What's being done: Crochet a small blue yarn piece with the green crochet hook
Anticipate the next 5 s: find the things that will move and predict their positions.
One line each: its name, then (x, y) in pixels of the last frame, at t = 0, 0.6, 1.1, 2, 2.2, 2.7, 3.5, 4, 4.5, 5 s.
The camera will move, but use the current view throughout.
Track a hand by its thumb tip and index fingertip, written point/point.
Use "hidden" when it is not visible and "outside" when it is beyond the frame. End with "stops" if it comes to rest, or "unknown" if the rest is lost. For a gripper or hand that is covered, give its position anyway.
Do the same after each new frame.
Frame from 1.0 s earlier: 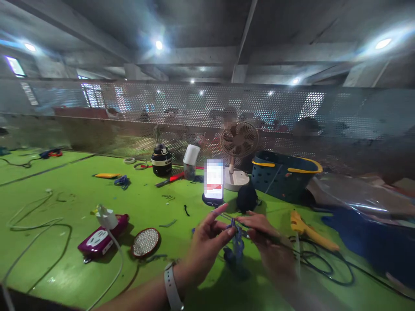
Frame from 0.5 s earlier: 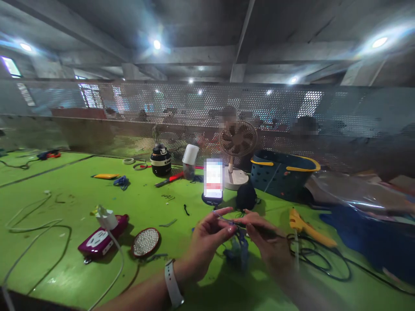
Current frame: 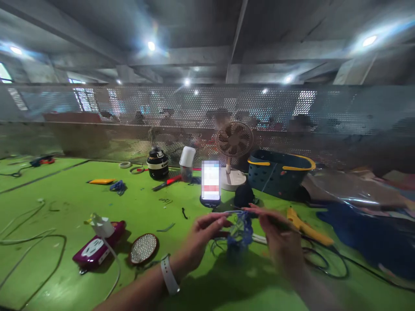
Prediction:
small blue crocheted yarn piece: (246, 232) (267, 231) (261, 234) (243, 246) (248, 250) (241, 246) (224, 240) (221, 242) (239, 242) (245, 247)
green crochet hook: (266, 217) (282, 207) (285, 212) (262, 231) (261, 232) (251, 224) (258, 227) (263, 228) (255, 225) (268, 221)
left hand: (223, 220)/(227, 213) (230, 203)/(235, 196) unknown
right hand: (255, 218)/(252, 217) (276, 204)/(274, 204) (271, 207)/(267, 207) (247, 224)/(241, 223) (245, 227)/(241, 224) (243, 231)/(237, 224) (252, 232)/(248, 229) (253, 227)/(251, 226) (244, 223)/(242, 219) (258, 220)/(252, 217)

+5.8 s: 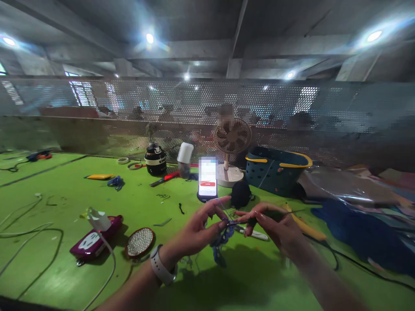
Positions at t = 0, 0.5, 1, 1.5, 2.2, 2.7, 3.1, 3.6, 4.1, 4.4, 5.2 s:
small blue crocheted yarn piece: (222, 239) (231, 236) (230, 238) (245, 240) (232, 236) (238, 244) (233, 244) (225, 239) (224, 237) (229, 238) (227, 241)
green crochet hook: (265, 217) (249, 225) (250, 229) (258, 218) (256, 219) (253, 227) (242, 224) (254, 222) (267, 218) (255, 214) (255, 223)
left hand: (225, 223)/(230, 198) (228, 219)/(227, 195) (226, 224)/(226, 196) (232, 227)/(227, 194) (233, 223)/(222, 193) (235, 225)/(227, 199) (234, 222)/(224, 200) (226, 215)/(220, 192) (226, 214)/(221, 193) (230, 222)/(224, 196) (227, 223)/(226, 198)
right hand: (256, 217)/(251, 219) (242, 224)/(234, 220) (244, 232)/(235, 230) (250, 212)/(247, 214) (246, 214)/(242, 214) (241, 224)/(236, 220) (235, 228)/(229, 222) (246, 226)/(242, 220) (255, 215)/(254, 215) (251, 209)/(251, 210) (248, 228)/(243, 223)

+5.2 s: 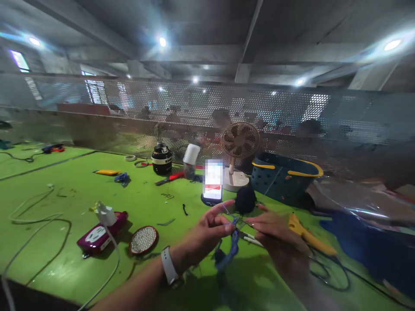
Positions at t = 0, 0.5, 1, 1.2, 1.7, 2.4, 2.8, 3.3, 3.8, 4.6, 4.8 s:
small blue crocheted yarn piece: (232, 247) (232, 251) (244, 250) (247, 255) (242, 255) (235, 261) (234, 259) (233, 259) (235, 248) (245, 247) (247, 246)
green crochet hook: (263, 231) (269, 220) (255, 228) (259, 226) (269, 227) (274, 231) (274, 230) (278, 235) (245, 230) (257, 221) (273, 228)
left hand: (233, 228)/(233, 202) (235, 231)/(234, 203) (241, 234)/(229, 199) (244, 237)/(233, 202) (242, 245)/(239, 206) (240, 255)/(245, 216) (239, 260)/(244, 217) (238, 242)/(242, 216) (236, 225)/(228, 198) (237, 231)/(232, 198) (237, 230)/(228, 196)
right hand: (256, 235)/(252, 230) (264, 216)/(262, 217) (250, 229)/(243, 222) (252, 230)/(247, 225) (264, 223)/(257, 225) (261, 227)/(259, 233) (265, 226)/(260, 233) (259, 233)/(252, 237) (238, 238)/(230, 230) (259, 214)/(253, 215) (255, 221)/(247, 219)

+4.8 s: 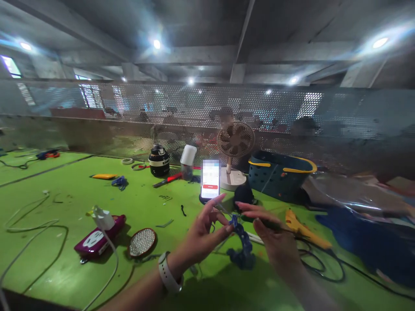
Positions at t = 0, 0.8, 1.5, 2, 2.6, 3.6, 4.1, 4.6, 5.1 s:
small blue crocheted yarn piece: (244, 243) (237, 249) (228, 241) (237, 239) (228, 244) (234, 249) (230, 268) (238, 261) (228, 256)
green crochet hook: (268, 224) (249, 230) (273, 224) (258, 228) (269, 226) (269, 222) (267, 224) (254, 236) (260, 225)
left hand: (233, 228)/(225, 195) (234, 227)/(230, 201) (230, 222)/(229, 201) (236, 225)/(224, 199) (228, 225)/(230, 201) (233, 236)/(236, 209) (237, 262)/(246, 222) (239, 252)/(242, 217) (235, 247)/(242, 224)
right hand: (250, 218)/(244, 217) (241, 234)/(233, 227) (262, 222)/(262, 220) (243, 221)/(242, 219) (257, 227)/(254, 223) (260, 223)/(255, 221) (261, 219)/(260, 221) (243, 242)/(238, 235) (258, 219)/(255, 220)

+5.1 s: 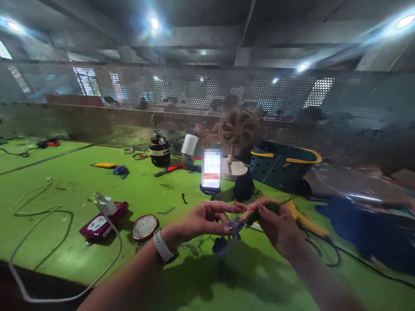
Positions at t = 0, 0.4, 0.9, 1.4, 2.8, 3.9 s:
small blue crocheted yarn piece: (228, 241) (225, 241) (230, 232) (227, 228) (230, 232) (238, 227)
green crochet hook: (261, 213) (264, 213) (240, 219) (269, 207) (254, 216) (252, 215)
left hand: (235, 233)/(243, 212) (232, 233)/(242, 211) (233, 216)/(232, 192) (231, 216)/(234, 195) (230, 211)/(230, 191) (237, 214)/(225, 189)
right hand: (259, 207)/(256, 208) (257, 206)/(254, 208) (238, 223)/(226, 220) (257, 206)/(256, 204) (251, 221)/(245, 214) (246, 212)/(243, 210)

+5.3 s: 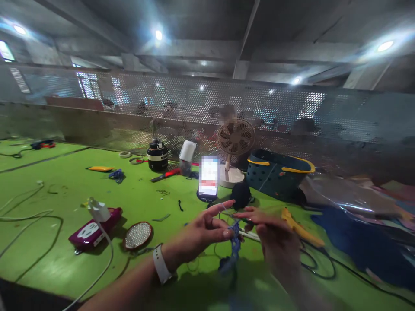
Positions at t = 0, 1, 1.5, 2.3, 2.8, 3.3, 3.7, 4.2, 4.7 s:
small blue crocheted yarn piece: (234, 248) (220, 242) (225, 244) (233, 236) (222, 236) (228, 243) (221, 240) (226, 234) (229, 243)
green crochet hook: (266, 225) (261, 217) (237, 229) (255, 215) (253, 218) (248, 226) (269, 224) (252, 216) (247, 227)
left hand: (233, 235)/(233, 204) (226, 228)/(232, 208) (228, 222)/(224, 196) (229, 223)/(221, 191) (231, 220)/(221, 193) (230, 222)/(229, 201) (225, 221)/(227, 201) (231, 223)/(221, 195) (229, 227)/(229, 202)
right hand: (253, 228)/(248, 225) (252, 212)/(250, 214) (234, 232)/(226, 230) (248, 208)/(245, 210) (245, 213)/(241, 213) (242, 229)/(235, 227) (257, 221)/(256, 221) (245, 210)/(242, 211) (244, 229)/(238, 227)

